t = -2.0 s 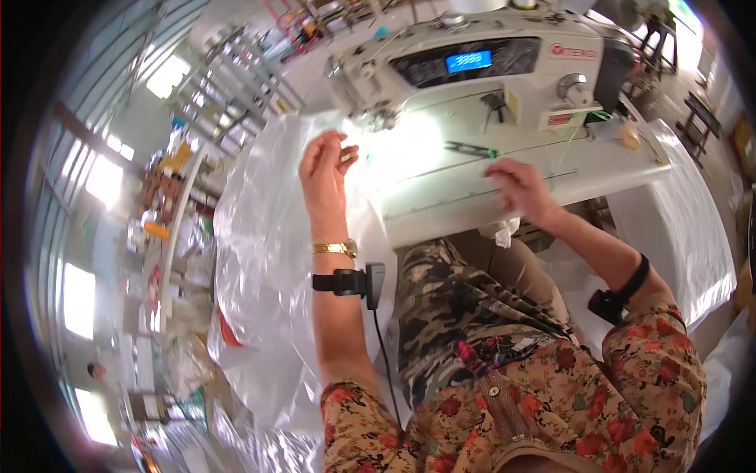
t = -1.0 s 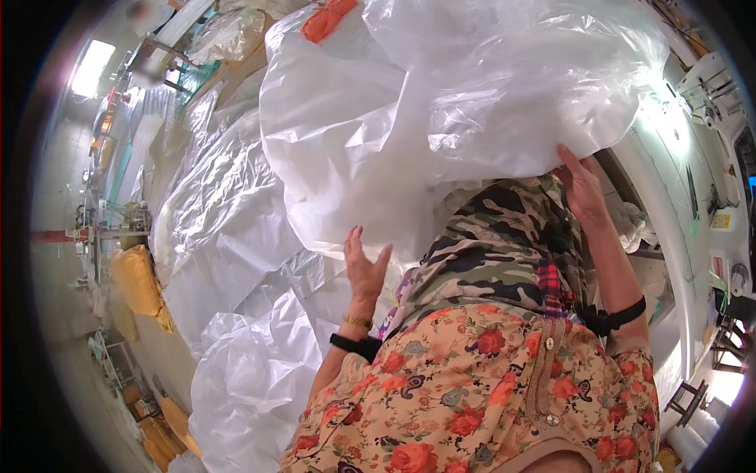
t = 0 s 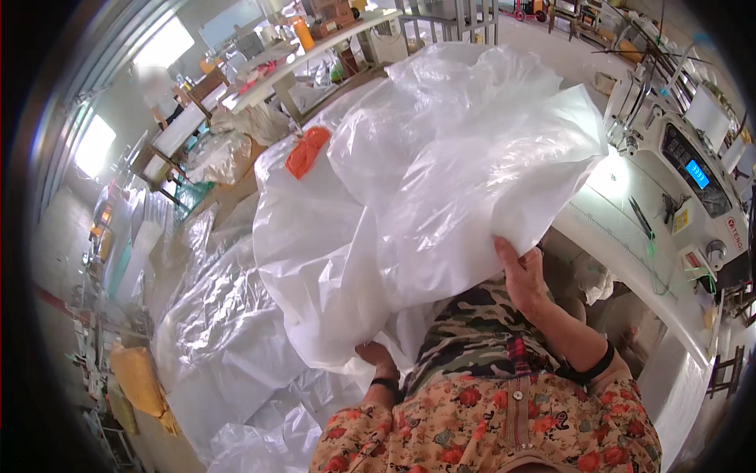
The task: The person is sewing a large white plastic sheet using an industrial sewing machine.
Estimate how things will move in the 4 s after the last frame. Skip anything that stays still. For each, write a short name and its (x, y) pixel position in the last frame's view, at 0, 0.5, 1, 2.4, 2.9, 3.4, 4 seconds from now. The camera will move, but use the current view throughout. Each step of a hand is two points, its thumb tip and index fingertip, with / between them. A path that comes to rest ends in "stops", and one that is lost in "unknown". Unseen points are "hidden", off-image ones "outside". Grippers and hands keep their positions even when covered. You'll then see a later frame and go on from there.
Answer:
large white plastic bag sheet: (408, 201) (406, 172) (335, 221) (334, 251) (313, 242) (275, 270) (357, 280)
left hand: (367, 335)/(360, 335) (333, 341)/(331, 324) (380, 307)/(374, 284) unknown
right hand: (497, 240)/(487, 246) (565, 131)/(590, 125) (354, 259)/(339, 231) (426, 288)/(441, 272) (475, 221)/(490, 219) (430, 261)/(437, 258) (360, 135)/(367, 133)

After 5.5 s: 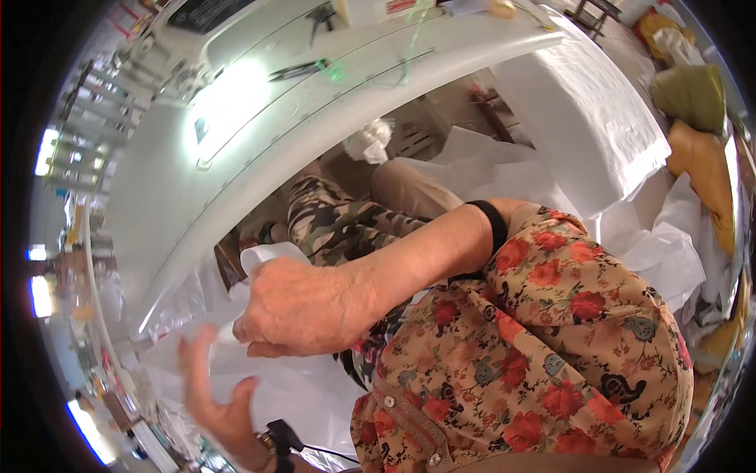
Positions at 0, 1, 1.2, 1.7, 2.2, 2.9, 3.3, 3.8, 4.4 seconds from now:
large white plastic bag sheet: (289, 396) (299, 318) (307, 319) (282, 326) (242, 360) (271, 420) stops
smaller white woven plastic panel: (496, 171) (496, 171) (491, 183) (465, 157) (411, 212) (277, 301) (261, 333) (265, 451) (245, 333)
left hand: (227, 374)/(187, 341) (253, 271)/(241, 262) (288, 270)/(276, 261) (341, 308)/(334, 280) (352, 268)/(320, 211) (206, 428)/(199, 424) (205, 443)/(201, 437) unknown
right hand: (267, 348)/(274, 329) (427, 177)/(428, 161) (536, 185)/(535, 179) (504, 226)/(486, 222) (446, 434)/(436, 429) (281, 156)/(265, 146) (337, 223)/(299, 210) (311, 351)/(306, 358) (382, 292)/(334, 288)

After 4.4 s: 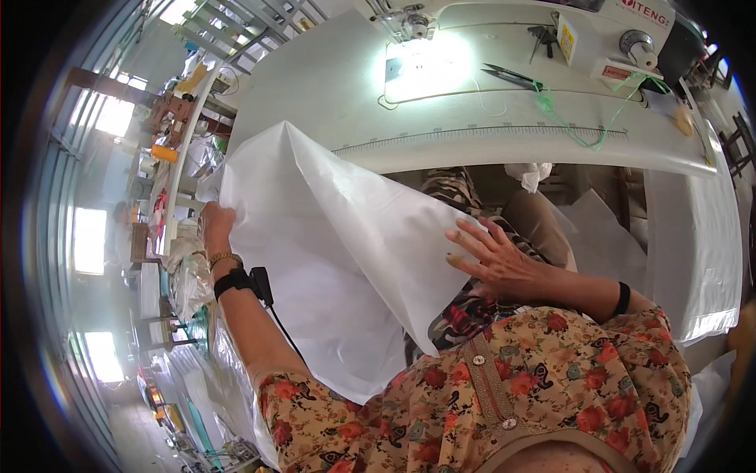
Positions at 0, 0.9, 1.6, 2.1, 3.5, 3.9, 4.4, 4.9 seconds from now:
smaller white woven plastic panel: (337, 254) (350, 170) (352, 191) (332, 203) (411, 244) (416, 247) (447, 227) (432, 233)
left hand: (227, 214)/(219, 213) (227, 245)/(217, 248) (180, 358)/(180, 354) (409, 113)/(397, 119) (443, 297)/(453, 283) (447, 302)/(460, 290) (442, 242)/(448, 230) (434, 233)/(436, 222)
right hand: (479, 287)/(447, 262) (458, 174)/(467, 150) (396, 181)/(378, 140) (443, 170)/(434, 152) (508, 266)/(505, 256) (500, 259)/(502, 252) (517, 216)/(517, 227) (518, 209)/(518, 222)

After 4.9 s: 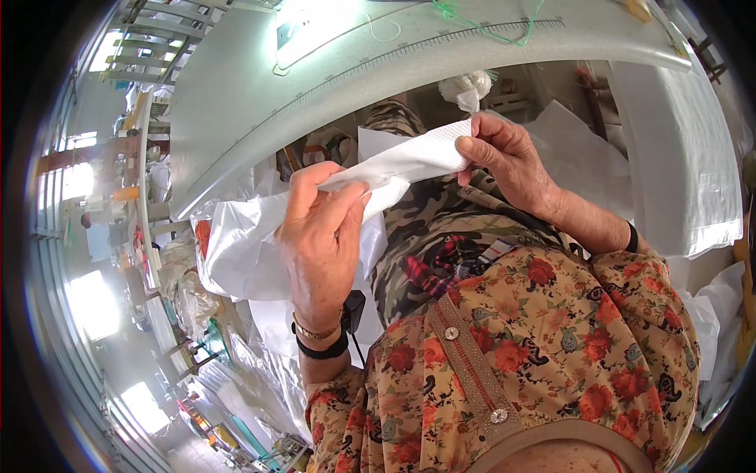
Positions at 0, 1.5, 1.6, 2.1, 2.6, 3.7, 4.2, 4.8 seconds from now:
smaller white woven plastic panel: (307, 219) (357, 212) (359, 213) (356, 214) (355, 213) (285, 243) (243, 247) (293, 113)
left hand: (361, 197)/(358, 184) (415, 250)/(425, 235) (417, 251)/(427, 236) (419, 254)/(427, 238) (411, 253)/(421, 237) (401, 187)/(395, 174) (281, 144)/(269, 133) (176, 38)/(189, 30)
right hand: (461, 141)/(468, 156) (483, 145)/(464, 159) (492, 133)/(470, 154) (479, 163)/(477, 179) (484, 172)/(479, 185) (503, 115)/(488, 124) (458, 91)/(443, 23) (448, 67)/(419, 80)

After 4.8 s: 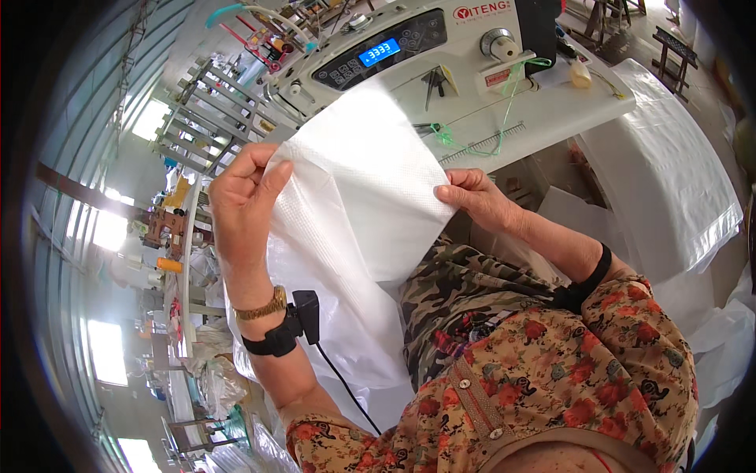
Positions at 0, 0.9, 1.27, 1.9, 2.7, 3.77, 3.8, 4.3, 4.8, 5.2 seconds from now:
smaller white woven plastic panel: (348, 219) (362, 242) (325, 236) (335, 276) (332, 288) (340, 317) (341, 317) (307, 311) (340, 276) (335, 276)
left hand: (287, 163)/(292, 159) (338, 188)/(337, 183) (418, 224)/(409, 221) (391, 197)/(379, 200) (383, 254)/(371, 249) (354, 277)/(349, 269) (357, 279)/(353, 269) (368, 234)/(353, 207) (295, 227)/(289, 230) (279, 227)/(273, 233)
right hand: (438, 185)/(423, 196) (415, 153)/(419, 166) (391, 154)/(397, 161) (401, 203)/(416, 203) (426, 196)/(428, 197) (460, 171)/(459, 174) (457, 173)/(456, 175) (382, 219)/(369, 204) (384, 228)/(380, 210) (356, 251)/(342, 253)

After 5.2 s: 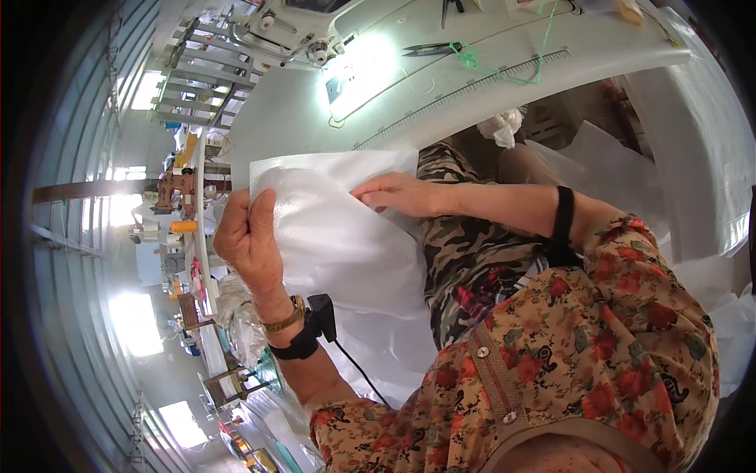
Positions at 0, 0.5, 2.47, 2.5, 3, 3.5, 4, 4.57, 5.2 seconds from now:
smaller white woven plastic panel: (343, 231) (327, 229) (331, 234) (331, 234) (346, 246) (352, 245) (350, 247) (333, 249) (328, 252)
left hand: (268, 189)/(263, 196) (242, 193)/(243, 208) (213, 204)/(223, 214) (211, 205)/(221, 214) (200, 243)/(208, 233) (268, 229)/(265, 217) (303, 204)/(302, 197) (350, 165)/(348, 180) (369, 146)/(362, 175)
right hand: (366, 196)/(351, 198) (355, 202)/(365, 215) (405, 187)/(404, 189) (412, 180)/(410, 182) (432, 200)/(444, 184) (387, 226)/(363, 152) (385, 238)/(389, 227) (390, 181)/(391, 170) (424, 181)/(386, 136)

